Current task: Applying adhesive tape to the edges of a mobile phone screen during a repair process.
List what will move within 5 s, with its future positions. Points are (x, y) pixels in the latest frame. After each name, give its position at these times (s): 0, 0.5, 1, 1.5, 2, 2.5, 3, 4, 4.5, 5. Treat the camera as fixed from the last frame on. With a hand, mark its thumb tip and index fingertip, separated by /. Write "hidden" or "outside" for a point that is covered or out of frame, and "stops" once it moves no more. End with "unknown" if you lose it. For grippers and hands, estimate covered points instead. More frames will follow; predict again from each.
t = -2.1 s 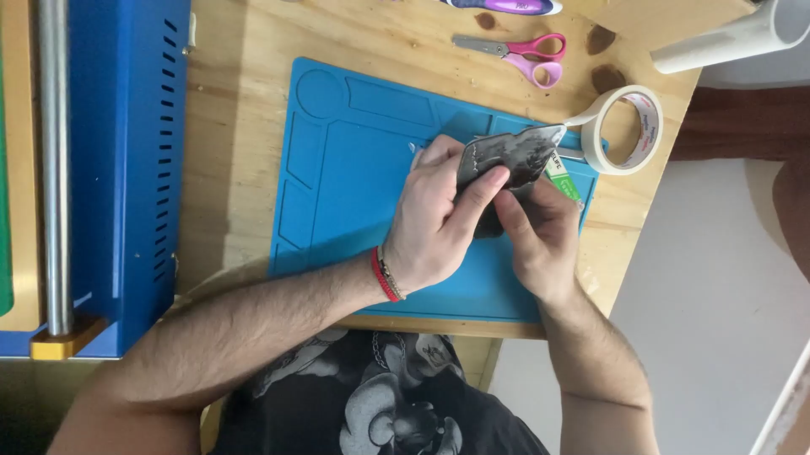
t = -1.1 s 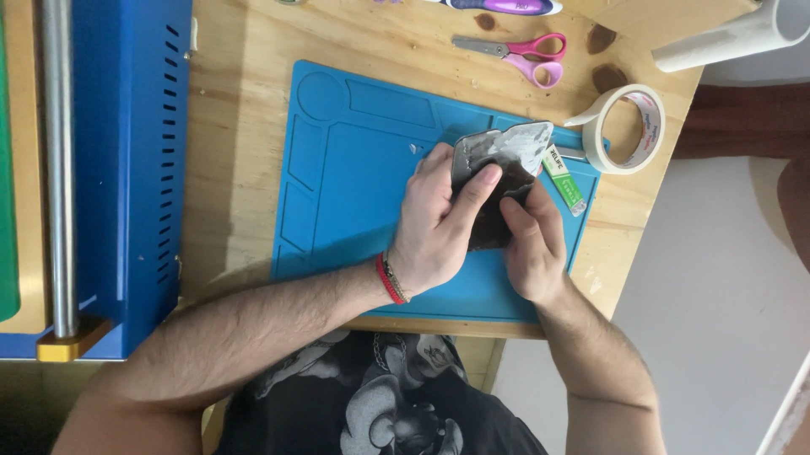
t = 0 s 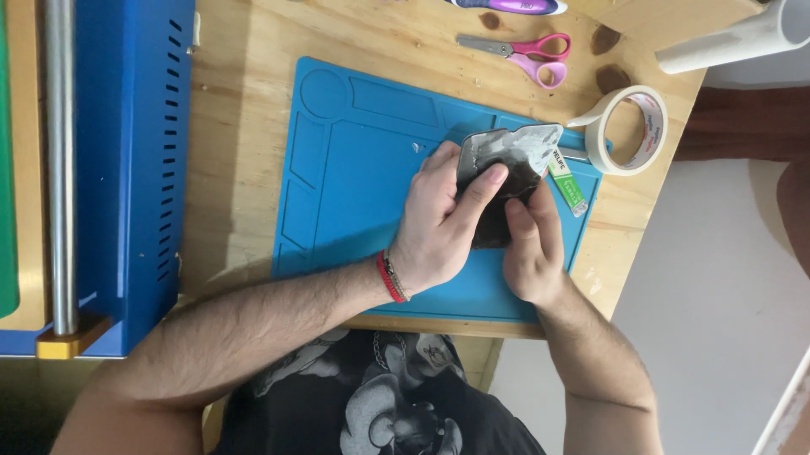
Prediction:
phone with cracked black screen: (504, 185) (495, 174) (487, 186) (491, 185) (488, 186) (491, 191) (492, 192) (485, 143) (511, 137) (511, 131)
left hand: (512, 164)/(494, 196) (502, 146)/(484, 185) (488, 144)/(469, 189) (490, 152)/(486, 181) (485, 148)/(480, 176) (489, 152)/(476, 186) (491, 154)/(473, 190) (479, 132)/(484, 174) (521, 172)/(505, 102) (452, 101)/(467, 71)
right hand: (521, 195)/(498, 164) (545, 196)/(507, 160) (493, 186)/(495, 191) (510, 175)/(501, 190) (527, 167)/(521, 182) (545, 156)/(535, 176) (566, 155)/(546, 175) (458, 204)/(535, 133) (487, 201)/(564, 121) (500, 185)/(574, 115)

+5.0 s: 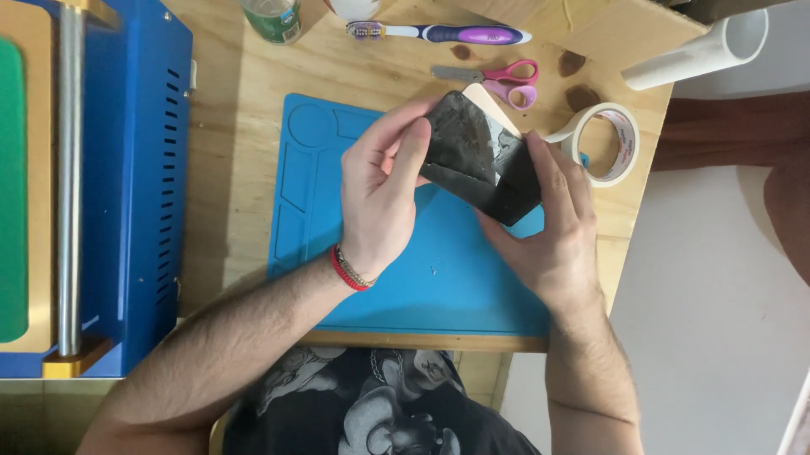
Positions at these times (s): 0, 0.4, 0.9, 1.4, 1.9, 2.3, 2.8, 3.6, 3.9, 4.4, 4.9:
phone with cracked black screen: (481, 154) (473, 137) (468, 129) (469, 130) (468, 136) (481, 148) (440, 216) (427, 240) (420, 239) (415, 232) (410, 239)
left hand: (422, 131)/(436, 103) (392, 110)/(405, 95) (388, 103)/(391, 107) (388, 102)/(389, 108) (391, 125)/(428, 98) (412, 156)/(477, 136) (310, 123)/(368, 118) (412, 270)/(421, 194) (409, 259)/(410, 210) (388, 259)/(438, 233) (419, 267)/(444, 232)
right hand: (480, 203)/(538, 137) (479, 200)/(555, 130) (484, 190)/(553, 137) (485, 190)/(552, 138) (478, 218)/(530, 156) (497, 251)/(506, 182) (483, 272)/(494, 198) (465, 276)/(482, 219) (466, 288)/(481, 220) (441, 200)/(427, 209) (403, 214)/(433, 224)

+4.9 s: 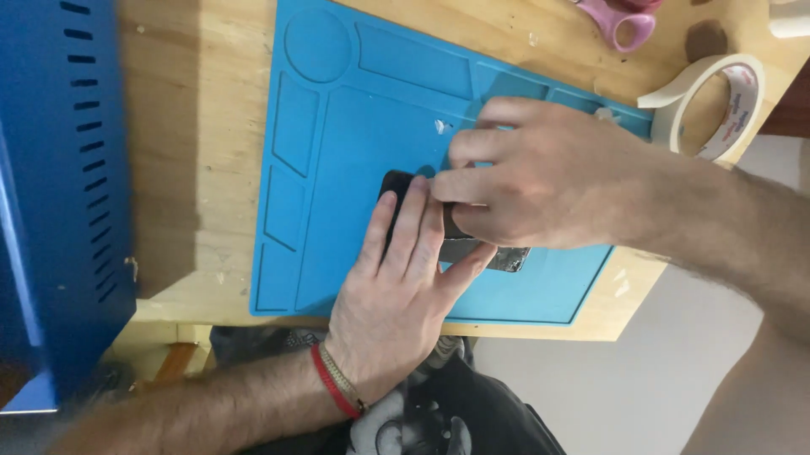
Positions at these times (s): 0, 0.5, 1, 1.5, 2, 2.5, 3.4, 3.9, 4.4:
left hand: (460, 264)/(504, 227) (485, 289)/(513, 245) (503, 324)/(515, 232) (502, 321)/(518, 235) (500, 318)/(516, 231) (497, 317)/(516, 231) (502, 310)/(522, 232) (502, 308)/(521, 230) (497, 308)/(516, 228)
right hand: (448, 192)/(488, 211) (456, 199)/(468, 195) (449, 202)/(468, 196) (432, 125)/(456, 95) (448, 174)/(459, 192) (440, 172)/(447, 176) (473, 175)/(453, 207) (504, 135)/(460, 143) (453, 207)/(468, 186)

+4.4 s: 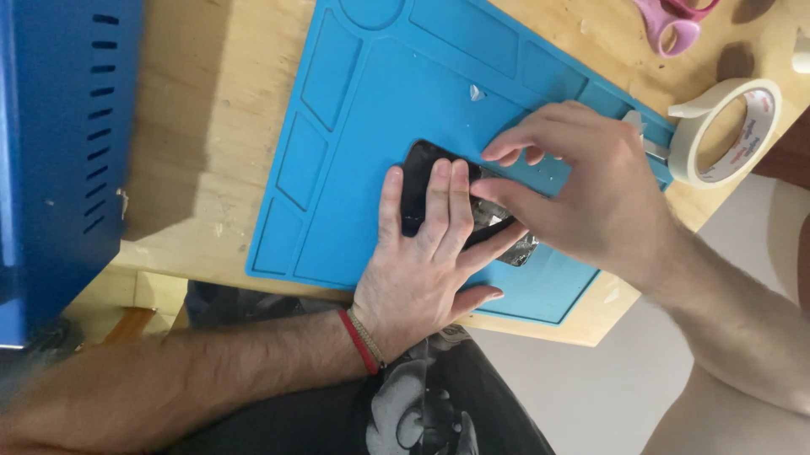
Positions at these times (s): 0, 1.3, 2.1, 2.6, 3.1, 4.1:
right hand: (474, 186)/(493, 165) (491, 289)/(473, 172) (510, 293)/(489, 182) (483, 167)/(495, 177) (477, 136)/(478, 147) (476, 164)/(495, 173)

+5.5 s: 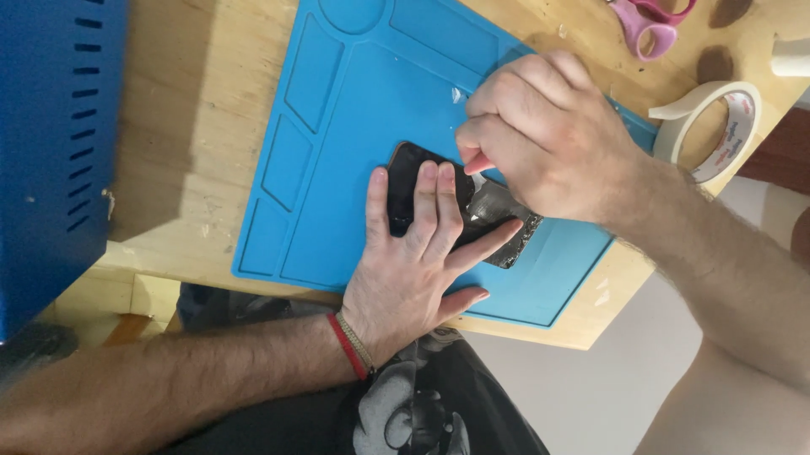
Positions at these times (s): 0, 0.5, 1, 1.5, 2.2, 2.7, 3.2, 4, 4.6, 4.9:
left hand: (487, 297)/(524, 218) (487, 296)/(524, 218) (487, 296)/(524, 217) (487, 294)/(525, 215) (490, 295)/(529, 219) (490, 296)/(530, 218) (492, 295)/(533, 220) (484, 312)/(537, 227) (452, 305)/(480, 199) (432, 234)/(447, 201)
right hand: (458, 115)/(478, 146) (526, 173)/(491, 164) (497, 194)/(467, 178) (494, 145)/(480, 167) (522, 196)/(525, 187) (542, 205)/(558, 188) (593, 242)/(639, 218) (496, 261)/(539, 226) (501, 262)/(543, 226) (507, 267)/(542, 237)

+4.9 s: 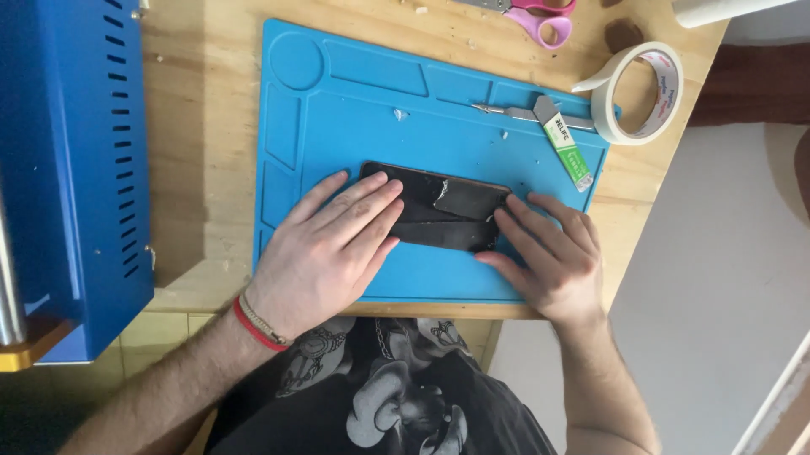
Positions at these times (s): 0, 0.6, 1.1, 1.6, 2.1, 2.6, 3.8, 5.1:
phone with cracked black screen: (433, 207) (432, 204) (427, 203) (426, 204) (424, 205) (433, 212) (444, 124) (472, 136)
left hand: (396, 233)/(402, 203) (405, 233)/(403, 203) (398, 233)/(403, 200) (403, 239)/(404, 166) (402, 238)/(404, 167) (396, 235)/(415, 173) (368, 27)/(513, 53) (509, 113)/(507, 114)
right hand: (477, 250)/(500, 217) (477, 245)/(511, 181) (477, 240)/(499, 180) (471, 256)/(501, 179) (459, 241)/(470, 177) (462, 252)/(476, 178) (462, 169)/(454, 114) (480, 152)/(450, 154)

